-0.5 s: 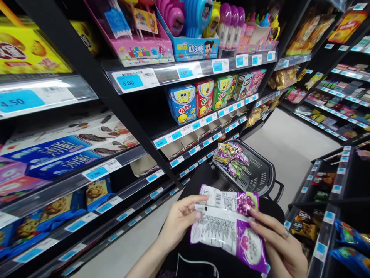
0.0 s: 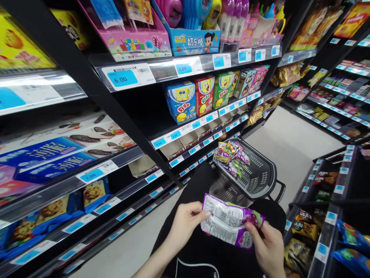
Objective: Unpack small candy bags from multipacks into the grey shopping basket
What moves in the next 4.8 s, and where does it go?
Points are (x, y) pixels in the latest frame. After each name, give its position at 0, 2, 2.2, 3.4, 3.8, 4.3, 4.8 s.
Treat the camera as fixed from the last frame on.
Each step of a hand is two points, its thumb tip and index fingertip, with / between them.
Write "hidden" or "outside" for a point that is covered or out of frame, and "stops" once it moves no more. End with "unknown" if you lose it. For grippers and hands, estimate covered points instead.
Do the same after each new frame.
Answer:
right hand: (245, 222)/(243, 219) (232, 190)/(230, 190) (223, 194)/(220, 195) unknown

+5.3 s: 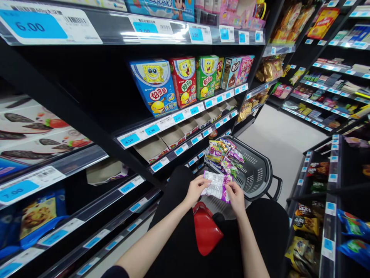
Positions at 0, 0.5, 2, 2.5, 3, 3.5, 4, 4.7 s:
purple grape QQ candy bag: (217, 186) (218, 187) (218, 189) (218, 191) (218, 190) (215, 187) (218, 188) (211, 196)
left hand: (211, 184)/(211, 183) (212, 184)/(210, 185) (210, 187)/(208, 178) (210, 192)/(211, 187) (211, 195)/(209, 185) (207, 184)/(207, 182) (210, 193)/(207, 179) (213, 195)/(213, 199)
right hand: (226, 184)/(226, 187) (226, 184)/(227, 189) (227, 188)/(226, 189) (227, 189)/(227, 191) (228, 187)/(228, 191) (224, 189)/(224, 189) (227, 187)/(227, 190) (215, 194)/(212, 189)

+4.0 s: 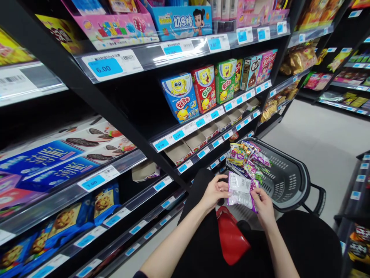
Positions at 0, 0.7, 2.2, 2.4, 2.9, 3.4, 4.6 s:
purple grape QQ candy bag: (242, 192) (235, 199) (226, 199) (225, 194) (226, 189) (241, 194) (240, 196)
left hand: (234, 196)/(230, 181) (237, 199)/(237, 203) (228, 188)/(227, 192) (219, 180)/(219, 183) (216, 175)/(220, 177) (233, 192)/(231, 187) (236, 190)/(233, 191)
right hand: (251, 192)/(252, 195) (239, 198)/(235, 192) (232, 202)/(230, 206) (235, 205)/(234, 199) (238, 199)/(237, 192) (256, 195)/(253, 193) (250, 194)/(252, 202)

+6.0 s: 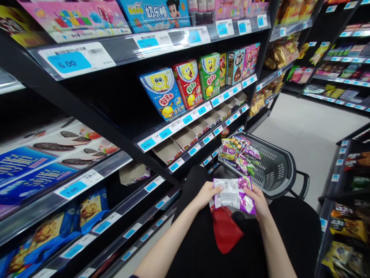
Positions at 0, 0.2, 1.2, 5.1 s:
purple grape QQ candy bag: (234, 195) (233, 193) (234, 186) hidden
left hand: (225, 189)/(226, 189) (224, 189)/(225, 179) (221, 180)/(216, 191) unknown

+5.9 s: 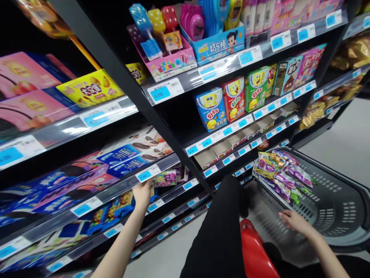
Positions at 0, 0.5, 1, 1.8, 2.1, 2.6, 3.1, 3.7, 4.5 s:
purple grape QQ candy bag: hidden (204, 213) (238, 205) (270, 218) (277, 202) (274, 206) (274, 206) (273, 209) (275, 209)
right hand: (279, 211)/(281, 219) (221, 220)/(216, 208) (278, 223)/(256, 201) (283, 209)/(283, 200) (291, 205)/(295, 194) (284, 213)/(285, 203) (288, 210)/(286, 212) (281, 213)/(283, 211) (287, 213)/(287, 215)

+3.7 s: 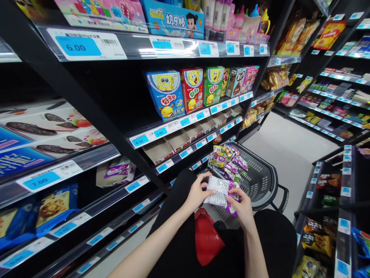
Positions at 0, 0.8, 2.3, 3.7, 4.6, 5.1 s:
purple grape QQ candy bag: (221, 193) (223, 192) (223, 197) (228, 207) (226, 193) (222, 191)
left hand: (216, 191)/(213, 176) (213, 195)/(214, 185) (217, 191)/(215, 193) (215, 204)/(216, 204) (211, 190)/(210, 191) (211, 181)/(205, 189)
right hand: (227, 195)/(228, 193) (231, 193)/(231, 195) (233, 192)/(235, 200) (237, 198)/(239, 195) (237, 197)/(237, 196) (232, 190)/(229, 188)

